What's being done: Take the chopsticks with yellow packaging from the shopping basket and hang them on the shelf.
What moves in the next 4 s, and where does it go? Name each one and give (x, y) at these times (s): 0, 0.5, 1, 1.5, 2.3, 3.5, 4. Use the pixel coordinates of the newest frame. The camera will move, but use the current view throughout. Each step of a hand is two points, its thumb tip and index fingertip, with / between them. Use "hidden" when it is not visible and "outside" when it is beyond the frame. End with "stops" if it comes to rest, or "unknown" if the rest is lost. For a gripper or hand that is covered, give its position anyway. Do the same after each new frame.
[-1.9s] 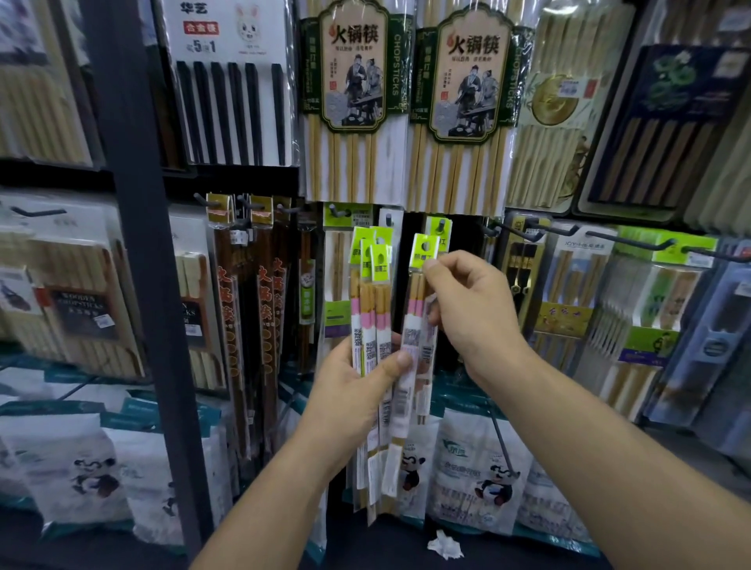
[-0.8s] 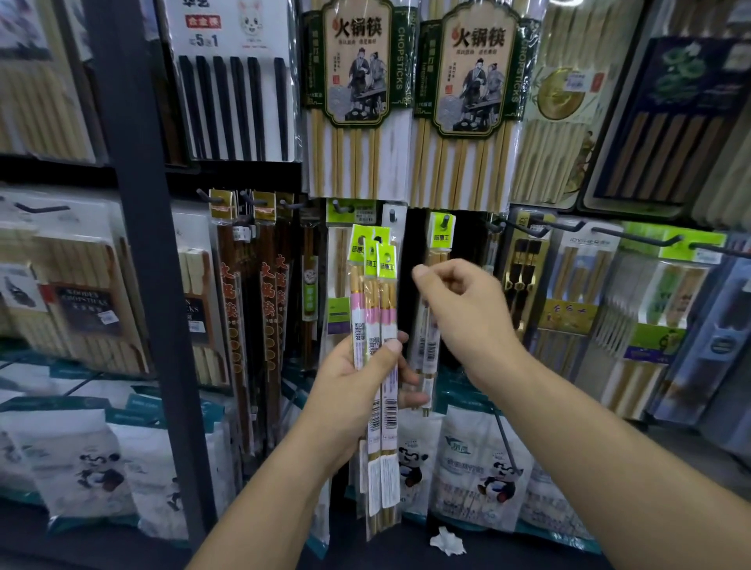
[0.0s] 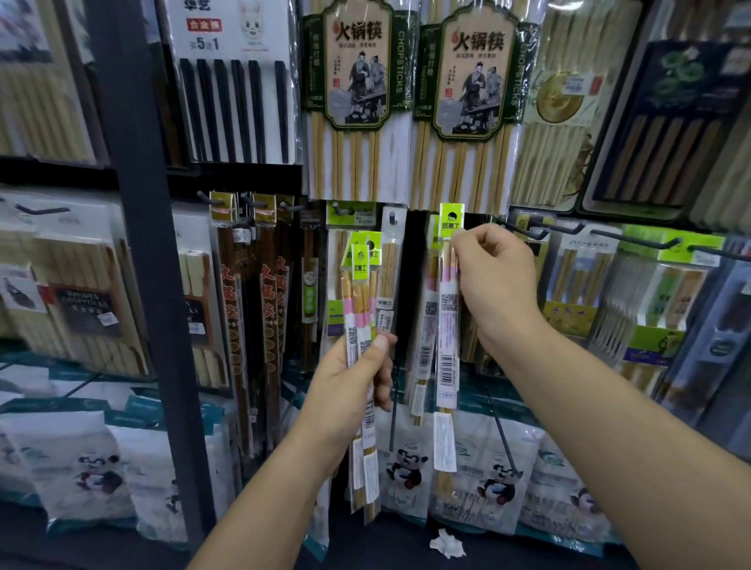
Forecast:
yellow-tagged chopstick pack: (447, 347) (434, 342) (431, 327) hidden hidden hidden hidden
yellow-tagged chopstick pack: hidden (377, 365) (392, 356) (439, 349) (441, 344) hidden hidden
yellow-tagged chopstick pack: (366, 378) (366, 382) (382, 386) (380, 387) (380, 386) (436, 341) (429, 327)
yellow-tagged chopstick pack: (352, 370) (355, 371) (363, 374) (363, 375) (363, 375) (368, 372) (389, 372)
left hand: (378, 340)/(394, 343) (385, 345)/(382, 348) (387, 337)/(397, 330) (383, 341)/(395, 341) (387, 342)/(399, 344) (391, 333)/(409, 335) (392, 330)/(394, 347)
right hand: (457, 240)/(456, 260) (454, 242)/(450, 265) (422, 259)/(414, 280) (450, 237)/(436, 260) (451, 237)/(445, 271) (455, 233)/(452, 267) (424, 267)/(417, 281)

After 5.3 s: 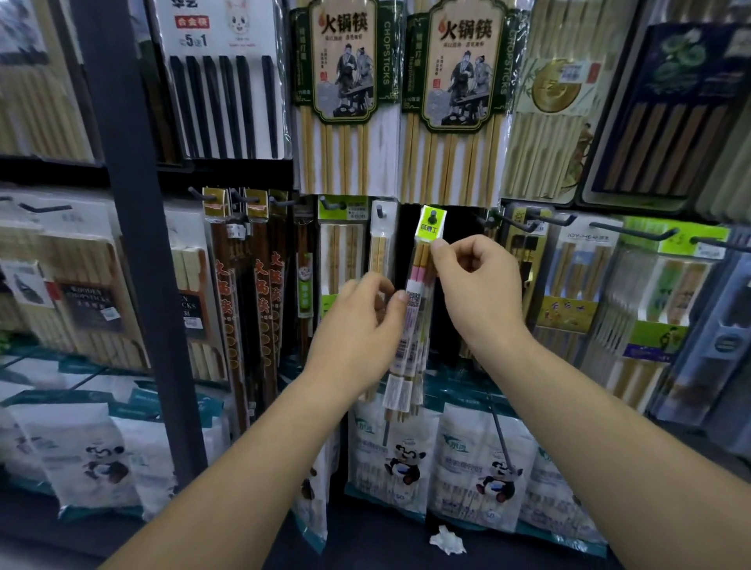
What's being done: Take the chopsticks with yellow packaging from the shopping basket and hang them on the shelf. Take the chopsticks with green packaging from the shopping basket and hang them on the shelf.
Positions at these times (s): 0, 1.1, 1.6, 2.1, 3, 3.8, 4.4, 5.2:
left hand: (402, 289)/(399, 296) (422, 259)/(424, 252) (383, 409)/(393, 401) outside outside outside outside outside
right hand: (440, 240)/(439, 263) (427, 275)/(441, 246) (437, 437)/(428, 428) outside outside outside outside outside

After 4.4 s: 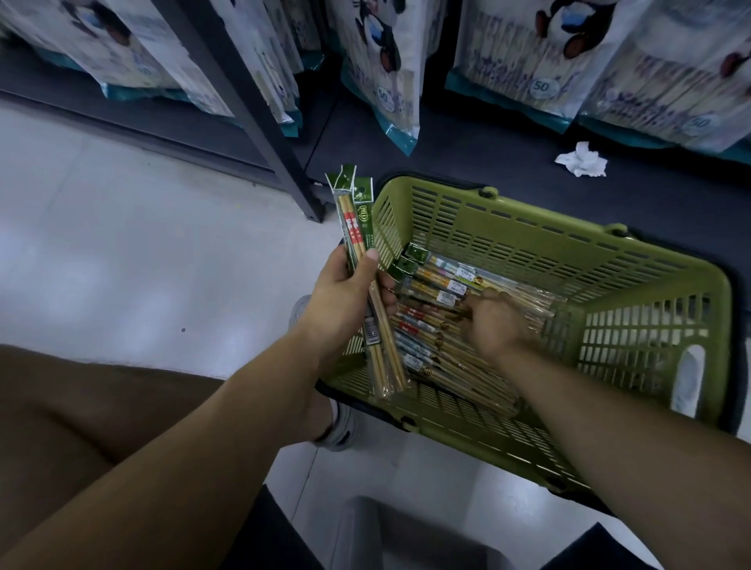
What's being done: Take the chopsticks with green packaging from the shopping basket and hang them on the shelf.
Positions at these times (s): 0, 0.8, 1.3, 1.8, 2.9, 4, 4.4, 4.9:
green chopstick pack with red band: hidden hidden hidden hidden hidden (467, 304) (449, 246) (610, 124)
green chopstick pack with blue band: hidden hidden hidden hidden hidden (475, 296) (434, 248) (572, 123)
green chopstick pack with red band: (368, 282) (367, 270) (359, 272) (361, 270) (351, 266) (360, 268) (402, 259) (475, 126)
left hand: (372, 250)/(376, 256) (383, 250)/(391, 245) (377, 258)/(376, 245) (377, 260)/(378, 250) (376, 247)/(369, 245) (382, 245)/(381, 249) (424, 229)/(432, 215) (585, 40)/outside
right hand: (467, 321)/(466, 306) (381, 289)/(397, 274) (450, 335)/(463, 310) (455, 327)/(457, 312) (413, 253)/(408, 264) (456, 298)/(463, 305) (436, 235)/(450, 212) (634, 55)/(647, 63)

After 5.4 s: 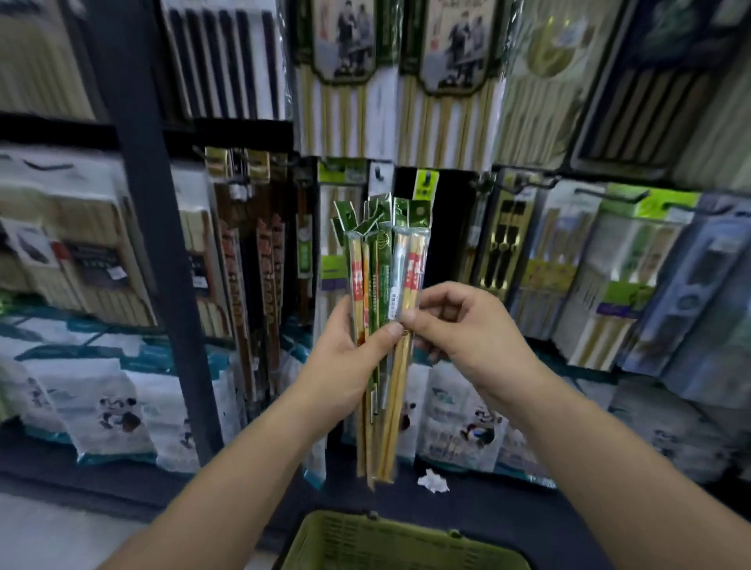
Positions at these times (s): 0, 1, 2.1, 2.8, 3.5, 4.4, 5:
green chopstick pack with red band: (402, 335) (462, 296) hidden hidden hidden hidden hidden
green chopstick pack with blue band: (391, 335) (418, 308) (449, 305) (467, 299) (459, 260) hidden hidden
green chopstick pack: hidden hidden (413, 318) (408, 322) (417, 324) (465, 301) (468, 300)
green chopstick pack with red band: (359, 341) (387, 316) (389, 321) (384, 325) stops
left hand: (402, 324)/(386, 300) (419, 298)/(411, 278) (422, 303)/(422, 282) (414, 307)/(415, 301) (423, 309)/(424, 287) (417, 313)/(410, 296) (418, 313)/(411, 292)
right hand: (401, 312)/(410, 309) (489, 189)/(492, 222) (481, 199)/(460, 215) (487, 188)/(479, 227) (443, 222)/(433, 242) (487, 200)/(481, 228) (482, 200)/(482, 237)

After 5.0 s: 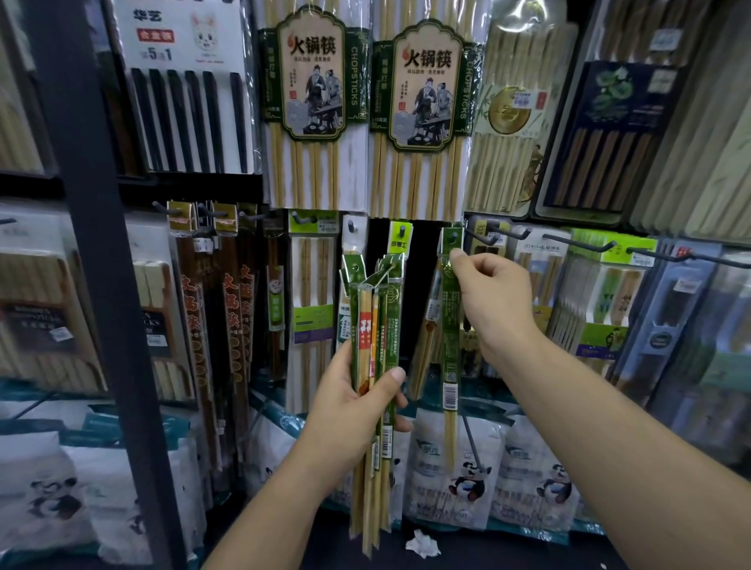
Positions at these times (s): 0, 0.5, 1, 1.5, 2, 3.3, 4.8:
green chopstick pack: (451, 353) (436, 329) hidden hidden hidden hidden hidden
green chopstick pack: (388, 394) (400, 394) (449, 351) (443, 345) (443, 335) hidden hidden
green chopstick pack with red band: hidden hidden hidden (374, 396) (378, 392) (443, 345) hidden
green chopstick pack: hidden hidden hidden hidden hidden (376, 395) (448, 348)
left hand: (399, 370)/(391, 347) (411, 374)/(408, 354) (388, 363)/(393, 355) (390, 366)/(396, 358) (393, 366)/(397, 356) (394, 368)/(397, 364) (387, 359)/(398, 346)
right hand: (457, 250)/(460, 286) (412, 278)/(407, 293) (461, 244)/(453, 271) (464, 240)/(459, 275) (462, 249)/(465, 279) (462, 244)/(455, 273) (464, 244)/(464, 275)

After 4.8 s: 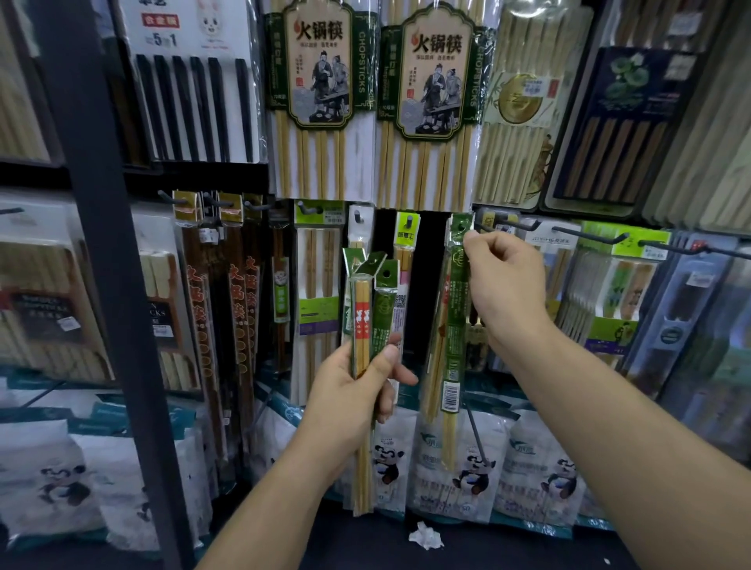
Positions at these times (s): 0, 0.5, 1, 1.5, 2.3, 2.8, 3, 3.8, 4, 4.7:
green chopstick pack: (454, 341) (449, 328) (440, 320) hidden hidden hidden hidden hidden hidden hidden
green chopstick pack: (378, 382) (385, 387) (385, 388) (442, 338) (445, 324) (443, 322) (443, 322) (443, 322) hidden hidden
green chopstick pack with red band: (361, 382) (368, 385) (370, 385) (362, 381) (373, 383) (398, 381) (412, 374) (456, 321) (444, 329) (444, 318)
green chopstick pack: hidden hidden hidden (369, 372) (366, 389) (387, 381) stops
left hand: (393, 350)/(404, 338) (402, 356)/(412, 336) (403, 352)/(406, 374) (390, 352)/(406, 355) (376, 340)/(386, 362) (405, 342)/(416, 357) (412, 345)/(419, 358) (401, 352)/(415, 363) (400, 351)/(414, 362) (409, 343)/(423, 335)
right hand: (472, 235)/(472, 267) (471, 232)/(478, 264) (444, 262)/(439, 282) (471, 237)/(461, 266) (471, 235)/(471, 266) (429, 273)/(420, 284) (445, 257)/(436, 276) (476, 227)/(486, 264) (474, 229)/(478, 260) (472, 243)/(468, 260)

